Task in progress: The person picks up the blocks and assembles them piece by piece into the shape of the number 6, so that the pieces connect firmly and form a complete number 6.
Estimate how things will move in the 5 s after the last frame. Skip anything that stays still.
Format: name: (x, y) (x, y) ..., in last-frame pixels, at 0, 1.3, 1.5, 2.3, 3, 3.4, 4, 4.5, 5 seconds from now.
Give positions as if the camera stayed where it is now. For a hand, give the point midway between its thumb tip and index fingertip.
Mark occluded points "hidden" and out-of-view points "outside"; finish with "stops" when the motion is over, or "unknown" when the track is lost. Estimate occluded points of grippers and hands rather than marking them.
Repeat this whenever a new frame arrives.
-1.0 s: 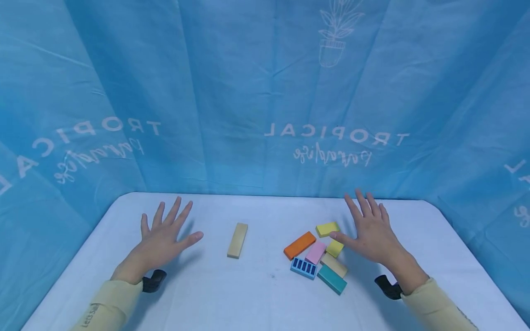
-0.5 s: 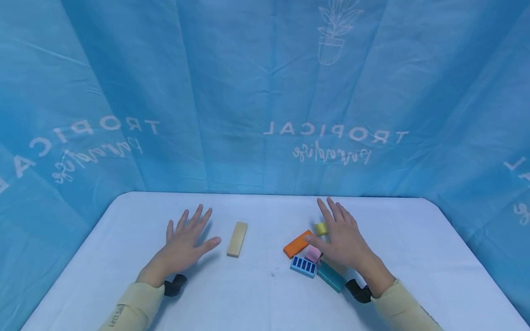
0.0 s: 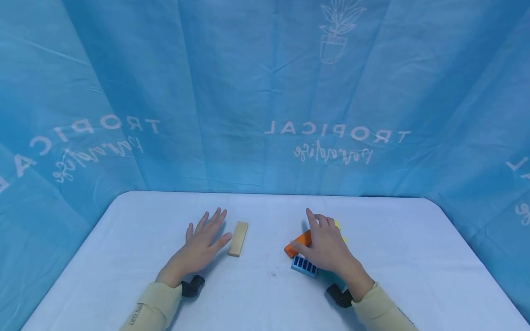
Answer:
orange block: (298, 243) (297, 246) (297, 245) (288, 226) (275, 218) (269, 213) (260, 209) (254, 206) (251, 206)
left hand: (223, 221) (231, 236) (231, 237) unknown
right hand: (293, 226) (294, 247) (293, 244) (282, 224) (271, 215) (264, 211) (255, 207) (249, 205) (246, 205)

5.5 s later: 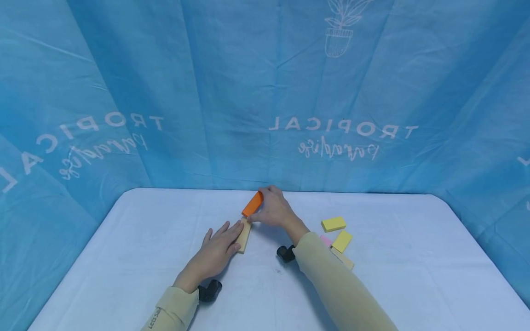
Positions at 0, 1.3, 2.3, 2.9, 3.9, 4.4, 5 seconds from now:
right hand: (247, 203) (249, 206) (250, 203) (253, 201) (272, 217) (289, 238) (301, 265)

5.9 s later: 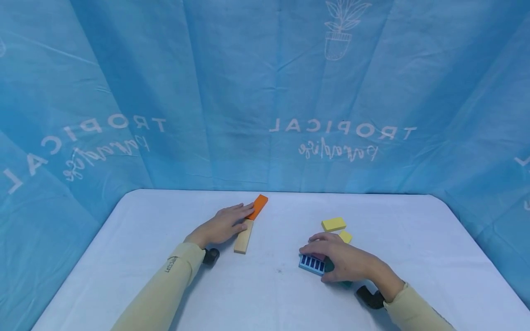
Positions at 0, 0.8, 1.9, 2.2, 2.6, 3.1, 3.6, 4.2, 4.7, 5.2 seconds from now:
blue striped block: (312, 264) (309, 264) (282, 260) (276, 262) (268, 262) (260, 264) (252, 267) (245, 267) stops
right hand: (303, 264) (301, 264) (274, 258) (267, 260) (260, 260) (251, 263) (244, 266) (237, 267) stops

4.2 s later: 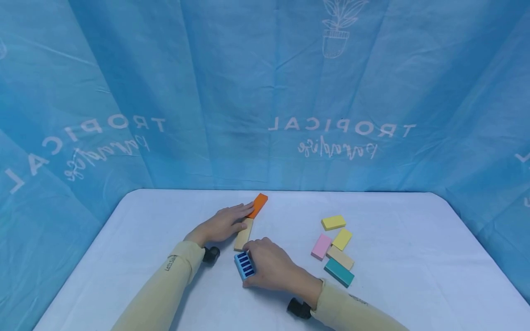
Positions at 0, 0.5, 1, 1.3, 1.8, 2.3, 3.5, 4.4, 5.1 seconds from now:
right hand: (237, 266) (235, 266) (235, 265) (234, 265) (235, 265) (235, 264) (250, 259) (293, 245) (307, 241)

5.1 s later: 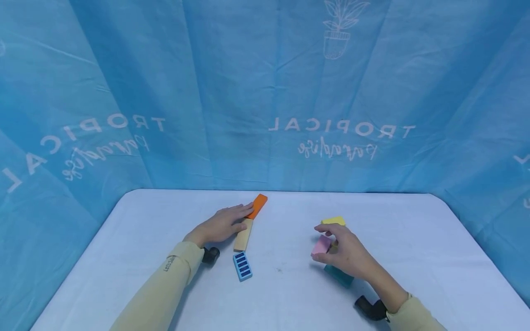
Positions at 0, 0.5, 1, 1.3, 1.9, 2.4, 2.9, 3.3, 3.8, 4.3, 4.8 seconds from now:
pink block: (322, 246) (321, 247) (321, 248) (320, 248) (313, 248) (303, 256) (292, 266) (283, 275) (272, 284) (267, 292) (267, 294)
right hand: (307, 241) (312, 246) (312, 247) (311, 246) (306, 245) (294, 255) (285, 265) (275, 275) (264, 284) (257, 291) (259, 292)

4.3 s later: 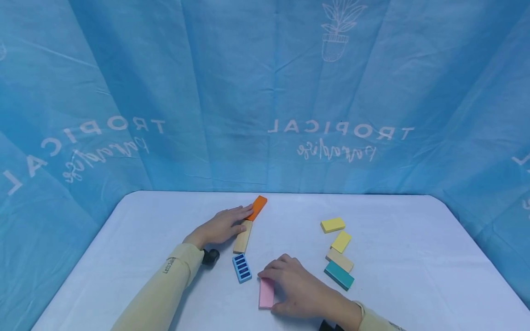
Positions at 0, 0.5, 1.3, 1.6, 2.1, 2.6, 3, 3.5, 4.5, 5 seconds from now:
right hand: (256, 293) (258, 294) (257, 293) (256, 293) (253, 296) (253, 294) (255, 296) (256, 294) (259, 286) (276, 278)

